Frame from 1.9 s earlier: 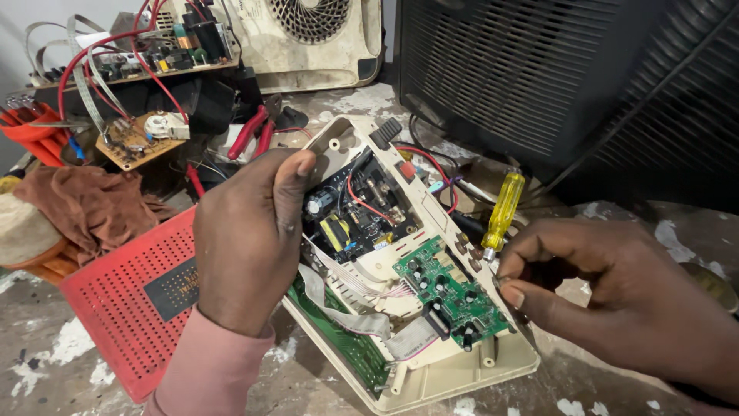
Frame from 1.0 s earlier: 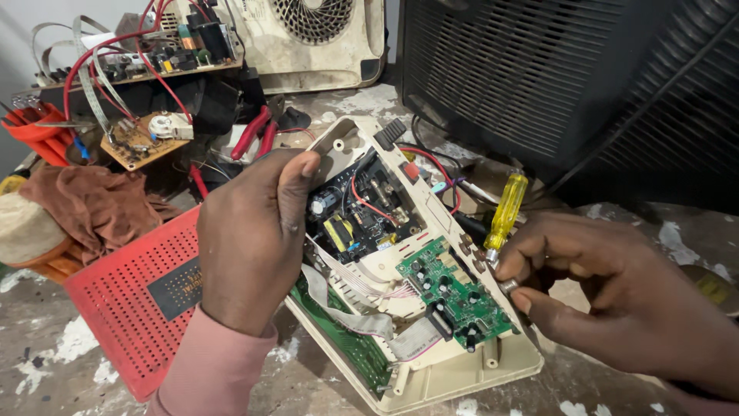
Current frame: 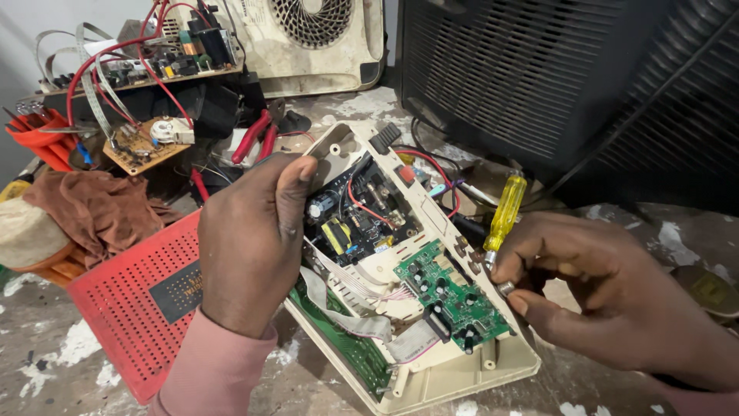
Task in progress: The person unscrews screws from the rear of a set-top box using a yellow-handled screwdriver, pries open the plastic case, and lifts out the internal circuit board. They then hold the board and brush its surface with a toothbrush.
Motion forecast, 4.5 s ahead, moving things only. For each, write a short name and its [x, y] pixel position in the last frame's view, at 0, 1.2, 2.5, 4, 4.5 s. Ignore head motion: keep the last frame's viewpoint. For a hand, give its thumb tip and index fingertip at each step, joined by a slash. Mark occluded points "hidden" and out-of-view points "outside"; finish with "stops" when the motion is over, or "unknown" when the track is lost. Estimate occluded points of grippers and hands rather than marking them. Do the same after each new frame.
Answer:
right hand: [515, 303]/[503, 280] [518, 302]/[507, 278] [509, 301]/[507, 287] [519, 308]/[518, 294] [523, 307]/[512, 283]

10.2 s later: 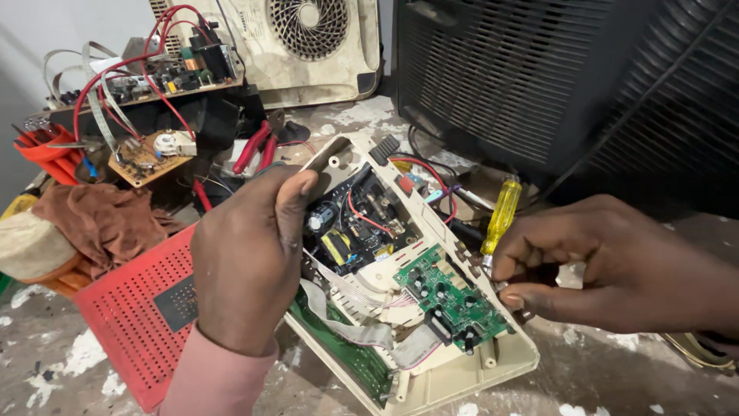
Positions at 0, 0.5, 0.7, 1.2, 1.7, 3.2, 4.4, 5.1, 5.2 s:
right hand: [512, 304]/[507, 281] [517, 306]/[506, 285] [511, 308]/[507, 294] [507, 299]/[498, 284] [498, 298]/[490, 285] [508, 298]/[491, 272] [505, 294]/[495, 263] stops

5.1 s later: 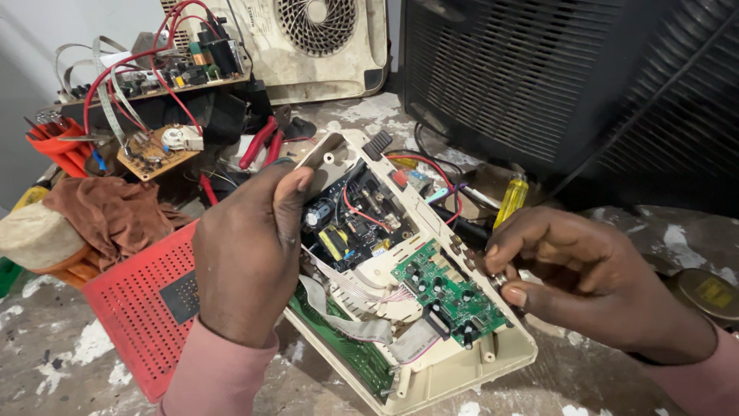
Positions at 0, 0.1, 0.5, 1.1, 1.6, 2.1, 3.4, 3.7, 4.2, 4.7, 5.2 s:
open beige set-top box with circuit boards: [389, 278] [388, 278] [383, 279] [373, 280] stops
small metal connector nut: [498, 281] [495, 281] [490, 282] [480, 287] stops
left hand: [300, 170]/[301, 177] [300, 170]/[301, 177] [294, 173]/[295, 180] [282, 175]/[284, 180] [284, 173]/[283, 186] stops
right hand: [512, 290]/[500, 262] [511, 289]/[501, 259] [505, 291]/[496, 266] [490, 296]/[484, 272] [489, 297]/[483, 274] [491, 298]/[483, 274] [496, 301]/[485, 273] [502, 305]/[490, 277] [500, 304]/[489, 275] [496, 300]/[486, 273] [494, 298]/[482, 273]

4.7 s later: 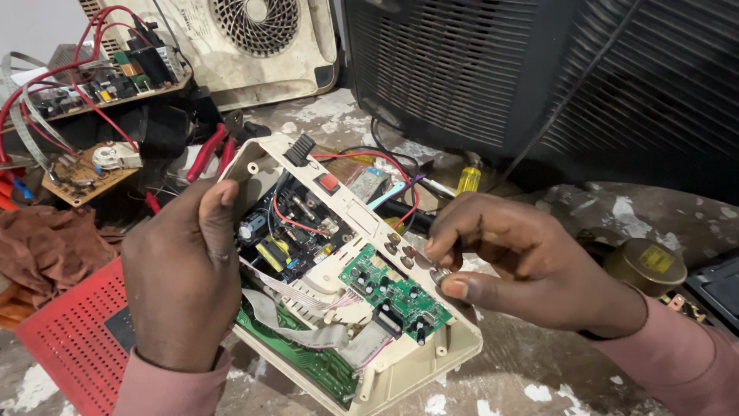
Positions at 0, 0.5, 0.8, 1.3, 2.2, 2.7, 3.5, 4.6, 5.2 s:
right hand: [451, 284]/[439, 259] [449, 282]/[436, 259] [453, 290]/[440, 260] [451, 287]/[433, 261] [451, 279]/[442, 260] [525, 206]/[503, 196] [474, 314]/[475, 301] [475, 312]/[478, 292] [467, 309]/[474, 292]

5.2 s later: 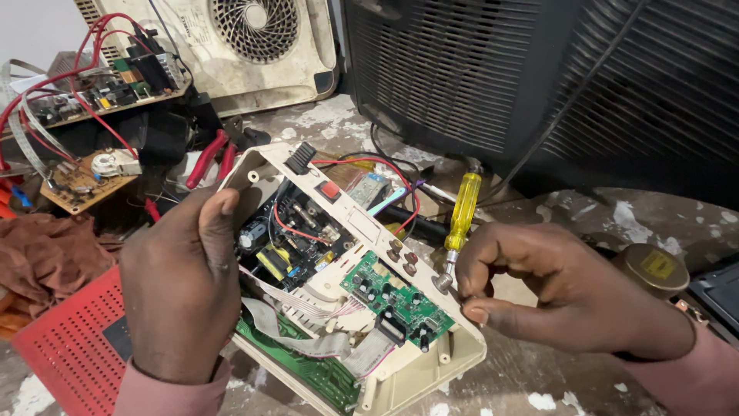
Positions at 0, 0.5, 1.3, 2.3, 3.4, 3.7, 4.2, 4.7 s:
right hand: [469, 315]/[476, 298] [472, 315]/[474, 296] [468, 317]/[467, 292] [484, 322]/[480, 296] [472, 315]/[467, 292] [470, 315]/[466, 290] [492, 314]/[479, 293] [483, 323]/[468, 287]

